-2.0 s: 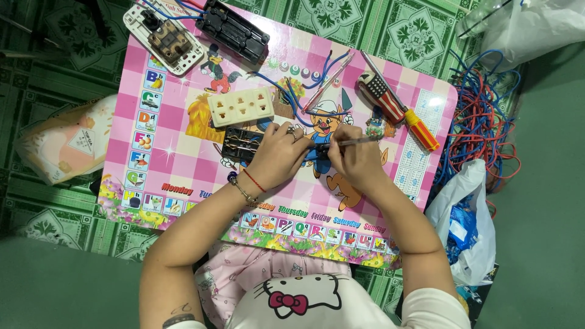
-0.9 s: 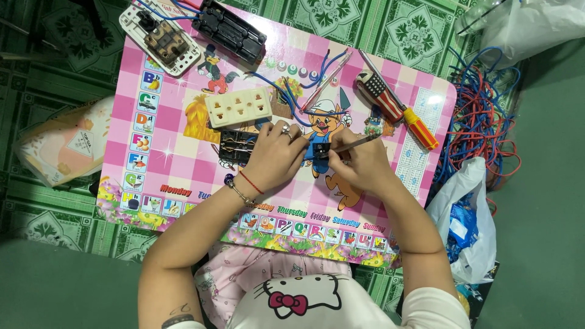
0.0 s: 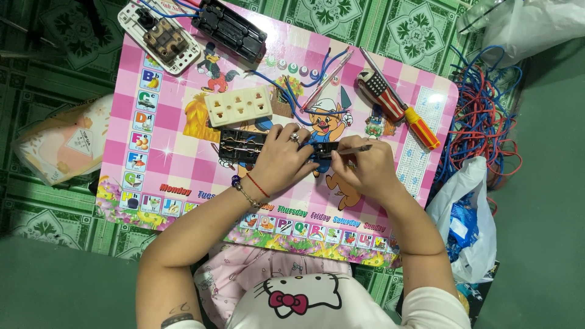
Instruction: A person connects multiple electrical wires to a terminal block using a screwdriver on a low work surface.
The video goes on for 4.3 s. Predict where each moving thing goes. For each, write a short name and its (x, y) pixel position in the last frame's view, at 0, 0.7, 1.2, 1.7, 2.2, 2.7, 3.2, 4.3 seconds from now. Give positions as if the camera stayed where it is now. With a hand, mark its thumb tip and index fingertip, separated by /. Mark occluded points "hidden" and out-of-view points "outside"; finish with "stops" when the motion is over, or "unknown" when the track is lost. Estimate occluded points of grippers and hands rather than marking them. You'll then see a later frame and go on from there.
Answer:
thin metal screwdriver: (348, 151) (353, 156) (352, 146) (359, 150) (346, 122) (320, 135) stops
left hand: (320, 163)/(307, 152) (317, 158)/(308, 149) (315, 158)/(308, 150) (311, 158)/(304, 150) (307, 158)/(300, 150) (306, 156)/(302, 153) (310, 156)/(303, 157) (299, 146)/(301, 142)
right hand: (331, 150)/(340, 148) (331, 152)/(338, 146) (331, 152)/(339, 142) (338, 154)/(343, 149) (344, 131)/(347, 135) (336, 163)/(334, 140) (334, 162)/(332, 142) (331, 162)/(336, 147)

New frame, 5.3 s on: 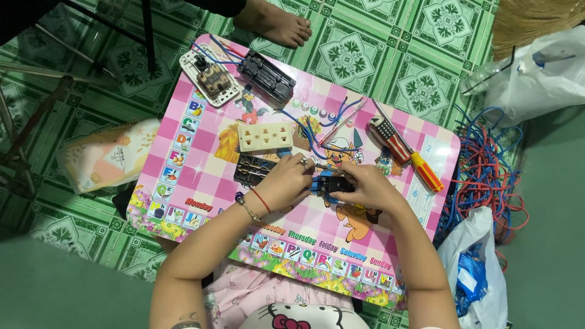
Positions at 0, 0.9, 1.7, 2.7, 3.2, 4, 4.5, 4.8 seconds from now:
thin metal screwdriver: (329, 168) (387, 163) (352, 172) (356, 174) (345, 178) (344, 174) (346, 176) (333, 178)
small black terminal block: (336, 185) (337, 184) (329, 183) (329, 183) (324, 182) stops
left hand: (310, 193)/(305, 186) (323, 195)/(319, 174) (321, 192)/(318, 174) (321, 191)/(319, 173) (322, 190)/(318, 173) (313, 176)/(310, 175) stops
right hand: (336, 194)/(340, 179) (395, 163)/(380, 160) (335, 173)/(331, 174) (335, 175)/(331, 172) (323, 179)/(326, 173) (323, 175)/(327, 173) (322, 177)/(329, 174) (332, 177)/(321, 172)

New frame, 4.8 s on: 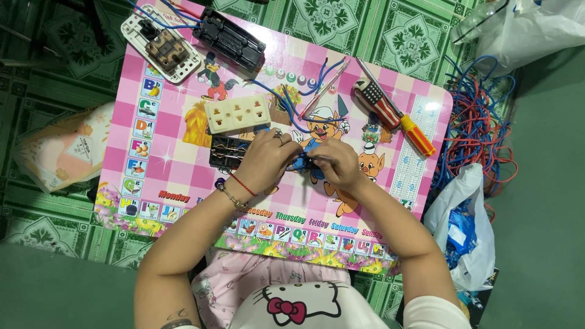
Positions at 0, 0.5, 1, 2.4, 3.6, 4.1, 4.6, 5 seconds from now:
thin metal screwdriver: (320, 158) (327, 159) (329, 153) (359, 163) (336, 152) (368, 123) (348, 138) (336, 156)
left hand: (297, 154)/(298, 153) (298, 155)/(298, 153) (297, 154)/(302, 152) (296, 154)/(303, 152) (300, 167)/(293, 165) (305, 163)/(296, 161) stops
right hand: (319, 157)/(306, 151) (309, 161)/(308, 155) (313, 154)/(311, 152) (327, 162)/(325, 156) (320, 159)/(317, 159) (355, 134)/(342, 133) (325, 148)/(325, 154) (317, 158)/(321, 160)

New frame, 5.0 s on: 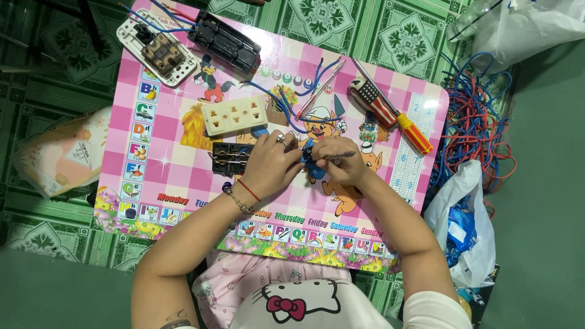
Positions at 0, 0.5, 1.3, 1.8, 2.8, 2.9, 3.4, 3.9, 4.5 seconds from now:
thin metal screwdriver: (335, 156) (329, 151) (340, 156) (339, 158) (333, 160) (331, 160) (334, 151) (332, 151) (358, 128)
right hand: (315, 159)/(319, 162) (313, 158)/(317, 159) (320, 163)/(320, 164) (314, 170)/(315, 162) (313, 166)/(316, 163) (311, 167)/(314, 160) (312, 162)/(313, 158) (310, 159)/(315, 157) (325, 143)/(326, 149)

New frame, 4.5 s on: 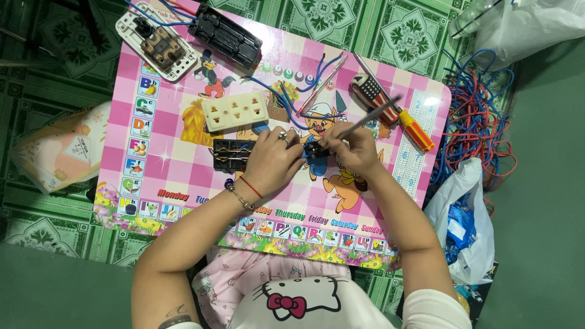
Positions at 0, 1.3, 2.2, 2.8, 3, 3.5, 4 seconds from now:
thin metal screwdriver: (360, 123) (399, 102) (397, 101) (394, 102) (394, 102) (392, 101) (379, 150)
black socket base with copper strips: (241, 155) (289, 167) (285, 168) (283, 169) (283, 169) (283, 167) (304, 177)
small black terminal block: (316, 150) (348, 139) (346, 139) (345, 140) (344, 140) (344, 139) (379, 132)
cream three-outlet socket cover: (236, 111) (286, 149) (280, 150) (279, 150) (278, 150) (278, 149) (302, 161)
left hand: (305, 157)/(297, 155) (293, 166)/(297, 130) (288, 168)/(286, 132) (275, 166)/(275, 134) (273, 167)/(273, 134) (272, 169)/(272, 139) (299, 180)/(297, 149)
right hand: (327, 139)/(327, 145) (369, 113)/(360, 119) (364, 114)/(356, 121) (360, 115)/(353, 123) (360, 115)/(353, 123) (358, 116)/(353, 124) (340, 147)/(336, 150)

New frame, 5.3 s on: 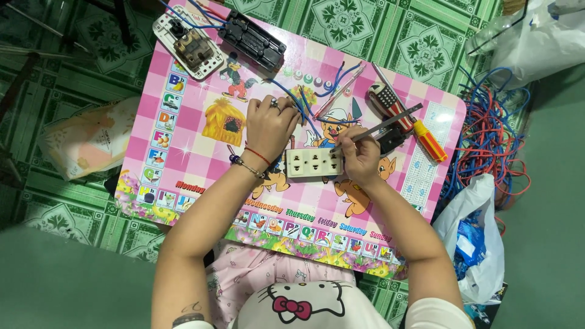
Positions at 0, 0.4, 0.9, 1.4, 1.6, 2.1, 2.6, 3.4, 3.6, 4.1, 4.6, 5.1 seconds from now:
thin metal screwdriver: (378, 127) (381, 128) (371, 136) (369, 136) (368, 136) (366, 137) (367, 136) (366, 138) (367, 138) (369, 139) (368, 138) (376, 158)
left hand: (301, 109)/(294, 113) (297, 122)/(295, 120) (294, 159)/(299, 156) (296, 162)/(302, 160) (297, 166)/(303, 164) (299, 169)/(298, 162) (289, 106)/(282, 96) (295, 120)/(296, 120) (306, 140)/(309, 138) (317, 156)/(321, 153) (324, 162)/(321, 161) (318, 159)/(310, 149)
right hand: (344, 136)/(340, 143) (347, 136)/(344, 143) (347, 137)/(333, 143) (346, 136)/(331, 142) (347, 136)/(332, 141) (346, 136)/(331, 142) (343, 137)/(330, 143) (344, 138)/(330, 142) (345, 138)/(330, 141) (345, 136)/(331, 140) (341, 136)/(328, 140) (345, 159)/(329, 160)

